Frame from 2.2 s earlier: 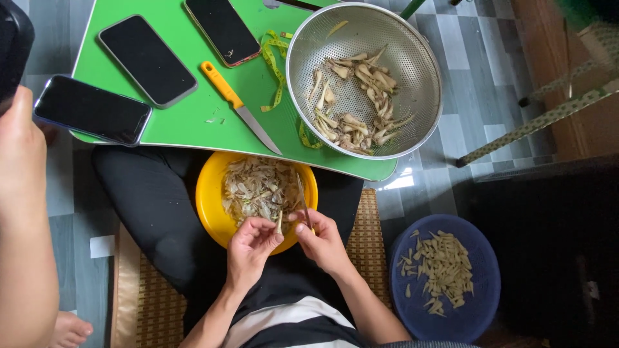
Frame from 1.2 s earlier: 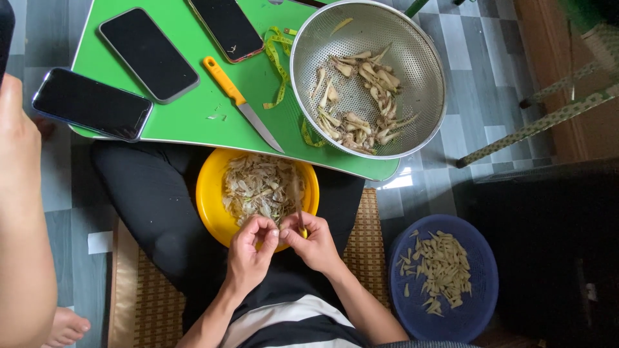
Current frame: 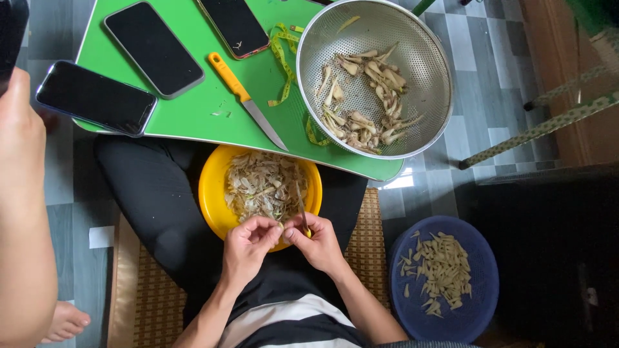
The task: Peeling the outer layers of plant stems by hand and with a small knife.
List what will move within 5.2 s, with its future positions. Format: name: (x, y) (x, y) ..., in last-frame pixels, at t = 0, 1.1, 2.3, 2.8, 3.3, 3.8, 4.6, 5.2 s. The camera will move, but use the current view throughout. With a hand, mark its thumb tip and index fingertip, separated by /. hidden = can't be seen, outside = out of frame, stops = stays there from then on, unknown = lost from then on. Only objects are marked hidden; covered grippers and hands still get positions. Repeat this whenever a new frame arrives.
small knife with yellow handle: (304, 217) (301, 229) (368, 241) (319, 214) (320, 219) (319, 217) (312, 224) (311, 223)
pale bulb stem: (281, 226) (279, 226) (324, 218) (287, 216) (288, 219) (294, 219) (290, 225) (286, 226)
left hand: (281, 230)/(279, 228) (277, 233)/(275, 234) (226, 216)/(237, 217) (282, 217)/(279, 211) (260, 210)/(258, 213) (264, 211)/(263, 212) (284, 228)/(282, 229) (273, 221)/(278, 225)
right hand: (284, 230)/(283, 232) (279, 235)/(280, 228) (343, 226)/(342, 227) (292, 213)/(292, 211) (293, 215)/(292, 214) (297, 216)/(296, 213) (290, 226)/(284, 223) (289, 224)/(284, 221)

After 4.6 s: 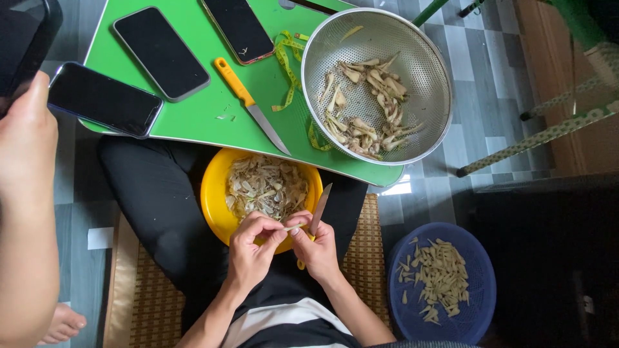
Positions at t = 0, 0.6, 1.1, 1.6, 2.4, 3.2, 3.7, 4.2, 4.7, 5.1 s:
left hand: (286, 230)/(283, 231) (275, 224)/(279, 228) (282, 226)/(282, 231) (294, 234)/(287, 226) (287, 226)/(284, 221) (285, 227)/(287, 222) (282, 232)/(284, 219) (265, 218)/(275, 214) (282, 227)/(286, 232) (271, 219)/(273, 227)
right hand: (291, 229)/(285, 225) (291, 227)/(285, 223) (285, 225)/(280, 223) (290, 222)/(286, 220) (296, 221)/(291, 217) (297, 226)/(293, 223) (293, 228)/(289, 225) (300, 222)/(297, 218) (290, 225)/(284, 226) (294, 227)/(291, 232)

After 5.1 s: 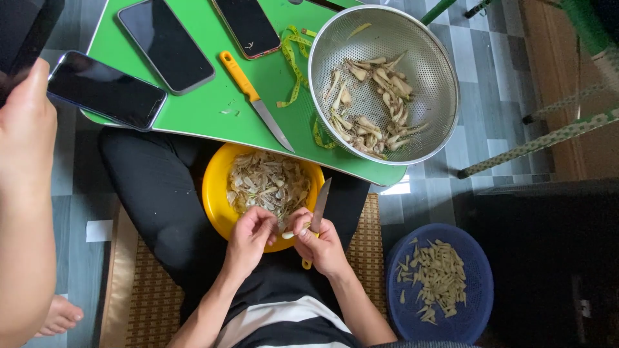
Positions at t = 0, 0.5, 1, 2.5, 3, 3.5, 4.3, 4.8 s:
small knife with yellow handle: (315, 224) (311, 227) (291, 236) hidden hidden hidden (344, 255) (316, 223)
pale bulb stem: (291, 233) (292, 225) (277, 229) hidden hidden (276, 215) hidden hidden
left hand: (273, 216)/(275, 225) (293, 227)/(291, 223) (281, 227)/(281, 227) (55, 48)/(37, 45) (64, 109)/(46, 74) outside/(5, 11) outside outside
right hand: (297, 225)/(294, 230) (286, 228)/(283, 217) (295, 244)/(286, 218) unknown

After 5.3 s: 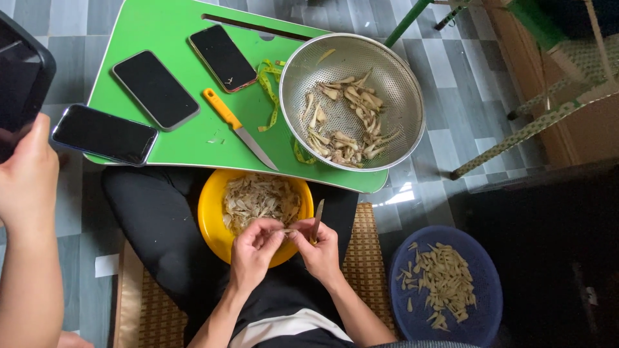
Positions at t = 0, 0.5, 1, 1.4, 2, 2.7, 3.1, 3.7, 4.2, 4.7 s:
small knife with yellow handle: (315, 229) (309, 239) (308, 236) hidden hidden (340, 226) (322, 233) (322, 232) (318, 240) (317, 234)
pale bulb stem: (288, 230) (290, 236) (287, 238) (288, 239) (299, 242) (315, 245) (297, 249) (290, 242) (289, 240) (292, 244)
left hand: outside/(10, 129) (29, 164)/(16, 156) (20, 153)/(20, 147) (53, 185)/(59, 188) (60, 133)/(75, 109) (152, 173)/(148, 174) (294, 248)/(292, 248) (284, 241)/(285, 239) (285, 242)/(286, 243) (289, 245)/(287, 246)
right hand: (290, 232)/(291, 230) (290, 238)/(291, 237) (288, 241)/(291, 243) (288, 242)/(291, 244) (283, 252)/(291, 255) (322, 234)/(323, 234) (299, 243)/(300, 242) (299, 240)/(296, 236) (290, 245)/(290, 240) (294, 245)/(296, 244)

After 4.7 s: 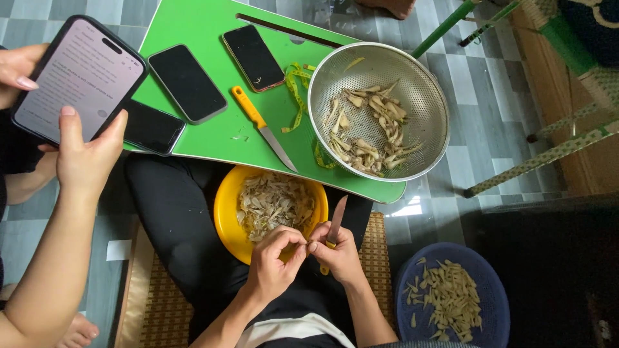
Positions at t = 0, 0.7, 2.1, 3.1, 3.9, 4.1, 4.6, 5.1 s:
small knife with yellow handle: (333, 236) (324, 236) (318, 242) (325, 243) (327, 243) (327, 243) (313, 242) (297, 242)
pale bulb stem: (308, 244) (302, 248) (293, 244) (299, 240) (302, 231) (302, 229) (283, 230) (282, 237)
left hand: (305, 244)/(302, 245) (297, 244)/(298, 247) (286, 240)/(288, 244) (296, 240)/(297, 236) (280, 225)/(278, 229) (280, 234)/(291, 218) (281, 231)/(283, 230) (284, 236)/(284, 238)
right hand: (309, 245)/(311, 245) (313, 238)/(312, 242) (304, 235)/(301, 239) (309, 237)/(309, 248) (313, 229)/(309, 242) (312, 228)/(308, 243) (310, 246)/(295, 235) (301, 249)/(295, 226)

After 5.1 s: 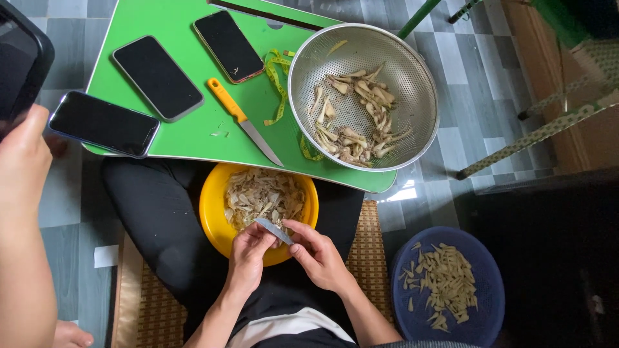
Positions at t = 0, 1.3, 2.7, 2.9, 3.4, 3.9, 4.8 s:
small knife with yellow handle: (286, 240) (292, 227) (278, 234) (290, 227) (282, 244) (285, 246) (292, 233)
left hand: (273, 233)/(274, 236) (276, 244)/(275, 236) (283, 249)/(279, 243) (278, 245)/(273, 236) (277, 243)/(271, 233) (272, 242)/(269, 233) (278, 248)/(276, 241)
right hand: (291, 247)/(283, 223) (293, 228)/(296, 227) (286, 242)/(286, 236) (296, 234)/(285, 217) (288, 252)/(277, 235) (291, 247)/(278, 233) (297, 232)/(289, 222)

